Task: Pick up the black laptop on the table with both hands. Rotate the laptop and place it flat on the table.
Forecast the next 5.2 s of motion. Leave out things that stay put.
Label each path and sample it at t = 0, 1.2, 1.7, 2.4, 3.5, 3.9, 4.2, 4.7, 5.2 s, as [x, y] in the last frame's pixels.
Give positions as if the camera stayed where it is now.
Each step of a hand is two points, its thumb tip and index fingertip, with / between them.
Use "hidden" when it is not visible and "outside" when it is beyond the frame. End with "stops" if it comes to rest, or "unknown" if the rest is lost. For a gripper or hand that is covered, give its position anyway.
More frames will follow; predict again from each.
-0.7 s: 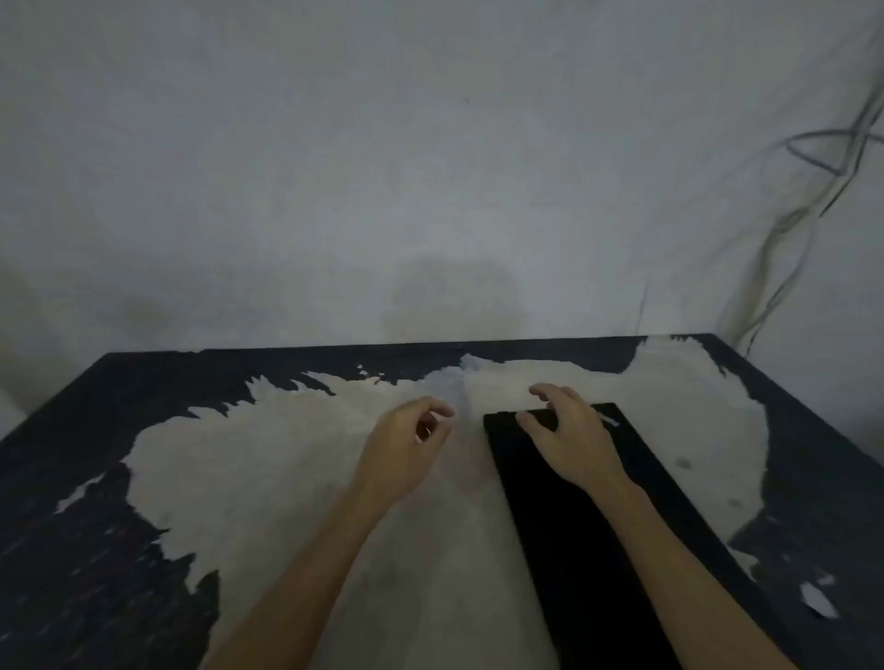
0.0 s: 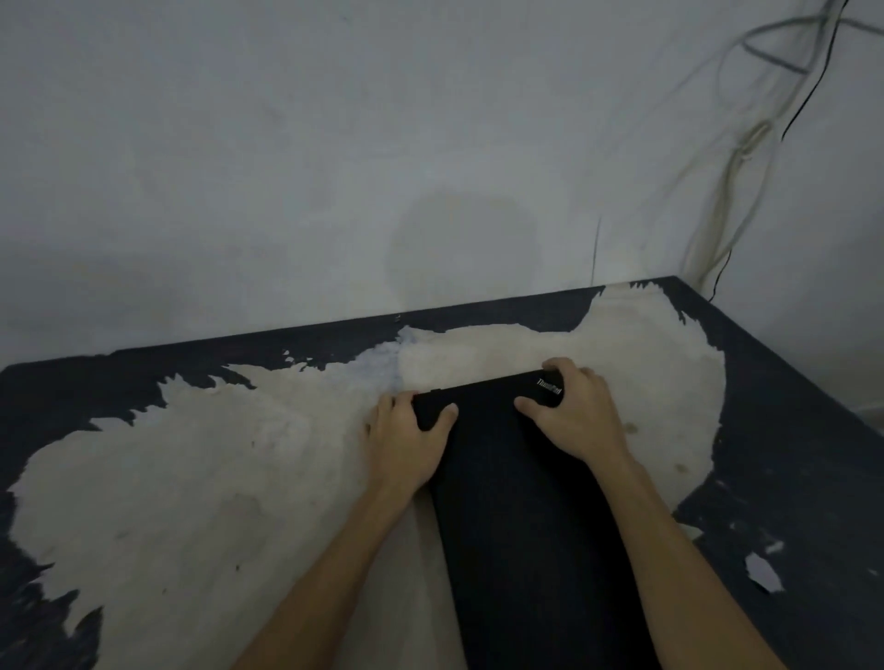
black ThinkPad laptop: [532, 525] [459, 497] [337, 437] [270, 404] [312, 435] [329, 412] [334, 399] [344, 408] [344, 408]
left hand: [451, 402]/[419, 396] [395, 354]/[387, 334] [259, 376]/[271, 365] [145, 402]/[150, 392] [191, 425]/[191, 394] [224, 412]/[216, 387] [235, 403]/[222, 382] [239, 410]/[233, 402] [236, 414]/[226, 407]
right hand: [517, 401]/[543, 368] [504, 350]/[504, 344] [492, 310]/[491, 311] [427, 335]/[439, 340] [422, 342]/[436, 312] [416, 336]/[432, 312] [413, 331]/[432, 309] [414, 361]/[440, 336] [404, 363]/[435, 341]

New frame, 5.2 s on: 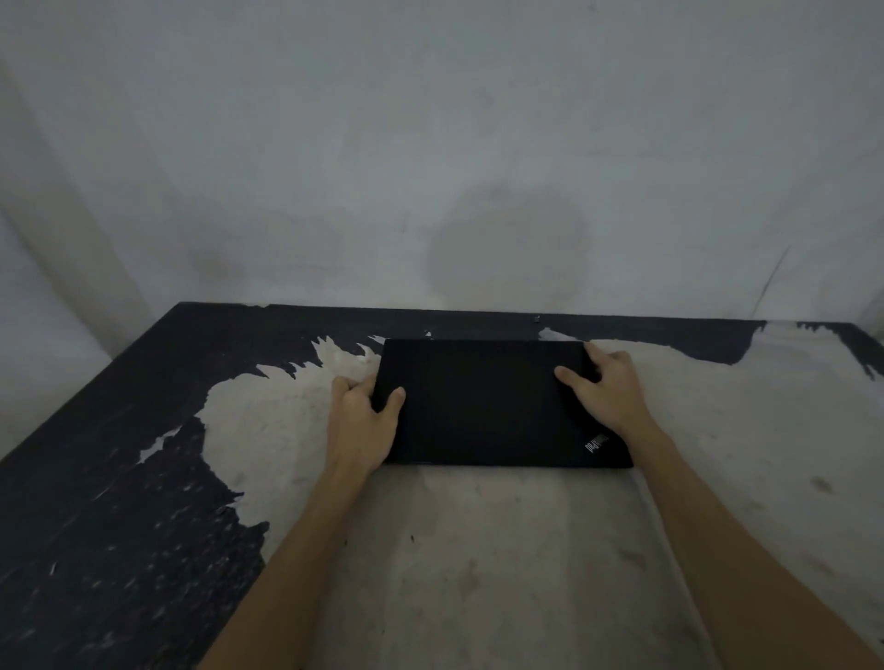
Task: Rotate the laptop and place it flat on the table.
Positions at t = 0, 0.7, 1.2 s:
left hand: [397, 387]/[382, 377] [461, 460]/[449, 401] [463, 437]/[450, 406]
right hand: [557, 367]/[584, 349] [529, 460]/[557, 397] [533, 416]/[559, 390]

